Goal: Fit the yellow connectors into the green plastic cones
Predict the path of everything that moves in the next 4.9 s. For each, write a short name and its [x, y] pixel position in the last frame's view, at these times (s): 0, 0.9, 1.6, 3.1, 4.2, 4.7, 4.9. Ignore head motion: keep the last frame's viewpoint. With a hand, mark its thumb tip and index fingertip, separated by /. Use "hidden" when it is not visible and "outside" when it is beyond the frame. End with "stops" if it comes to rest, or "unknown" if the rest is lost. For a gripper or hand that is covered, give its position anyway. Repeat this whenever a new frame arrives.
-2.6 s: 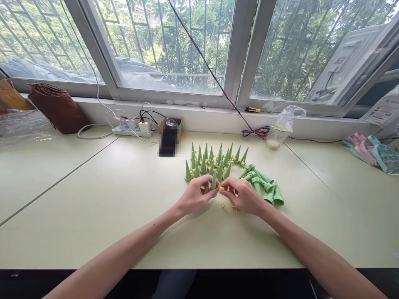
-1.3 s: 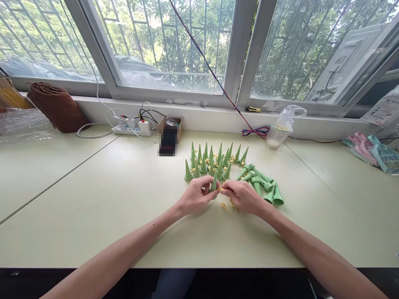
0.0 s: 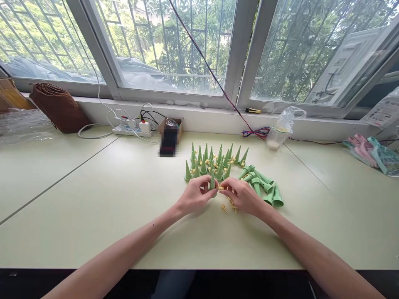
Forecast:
left hand: [219, 189]/[219, 189] [220, 190]/[219, 190] [219, 191]/[219, 191] [217, 190]/[218, 192] [212, 186]/[214, 179] [214, 187]/[215, 180] [217, 189]/[218, 183]
right hand: [222, 189]/[222, 191] [222, 191]/[224, 195] [222, 191]/[225, 196] [223, 190]/[225, 195] [236, 169]/[250, 180] [230, 177]/[235, 183] [223, 188]/[224, 187]

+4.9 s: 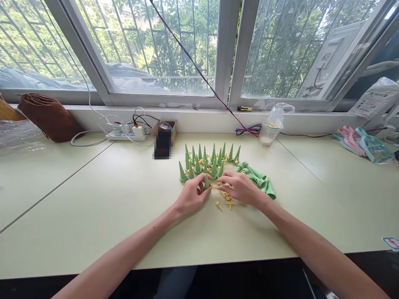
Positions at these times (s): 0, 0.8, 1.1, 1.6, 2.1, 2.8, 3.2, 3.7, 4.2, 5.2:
green plastic cone: [206, 182] [209, 183] [208, 183] [202, 179] [197, 176] stops
yellow connector: [213, 186] [216, 189] [215, 188] [209, 182] [205, 181] [204, 178] [204, 178] [204, 178] [204, 178] hidden
green plastic cone: hidden hidden hidden hidden hidden [236, 177] [235, 179] [235, 178] [237, 169] [215, 182]
left hand: [211, 188]/[213, 182] [213, 190]/[212, 190] [212, 189]/[211, 189] [206, 184]/[206, 182] [203, 177]/[202, 176] [199, 176]/[200, 175] [210, 189]/[210, 195] [209, 188]/[206, 197] [209, 194]/[208, 201] [213, 190]/[216, 184]
right hand: [218, 186]/[219, 186] [219, 188]/[223, 194] [218, 188]/[221, 192] [223, 177]/[224, 178] [227, 171]/[228, 178] [232, 179]/[232, 177] [234, 183]/[231, 181] [234, 179]/[232, 182] [235, 166]/[233, 167] [226, 173]/[225, 176]

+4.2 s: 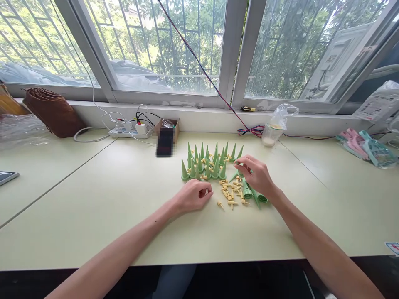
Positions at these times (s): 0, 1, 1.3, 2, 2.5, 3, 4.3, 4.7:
green plastic cone: [239, 169] [216, 181] [215, 182] stops
left hand: [211, 193]/[209, 200] [214, 189]/[217, 183] [213, 190]/[216, 186] [212, 186]/[213, 185] [211, 186]/[212, 187] stops
right hand: [238, 166]/[235, 167] [228, 173]/[227, 175] [226, 179]/[223, 182] [224, 188]/[222, 191] [218, 199]/[220, 200] unknown

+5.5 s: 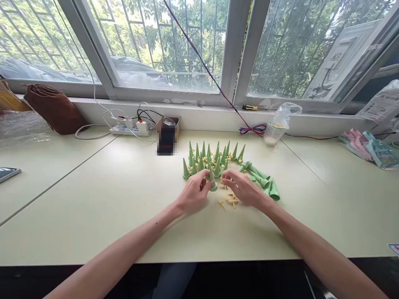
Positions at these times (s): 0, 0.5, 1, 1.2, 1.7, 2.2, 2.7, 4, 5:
right hand: [224, 179]/[223, 182] [223, 183]/[218, 183] [223, 183]/[217, 184] [222, 183]/[218, 184] [222, 182]/[220, 186] [222, 182]/[219, 186] [222, 183]/[219, 185] [222, 184]/[226, 192] [221, 186]/[221, 188]

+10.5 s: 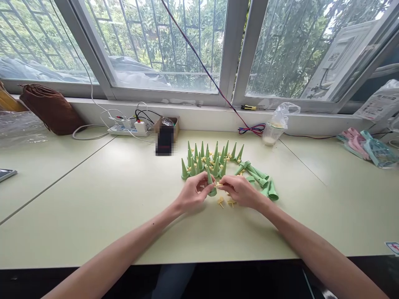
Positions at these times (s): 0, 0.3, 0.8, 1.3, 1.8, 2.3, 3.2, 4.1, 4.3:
right hand: [219, 185]/[225, 191] [219, 185]/[226, 192] [218, 186]/[217, 185] [219, 187]/[223, 192] [220, 186]/[229, 195] [217, 186]/[219, 186] [219, 184]/[226, 194] [218, 186]/[218, 189] [219, 186]/[219, 191]

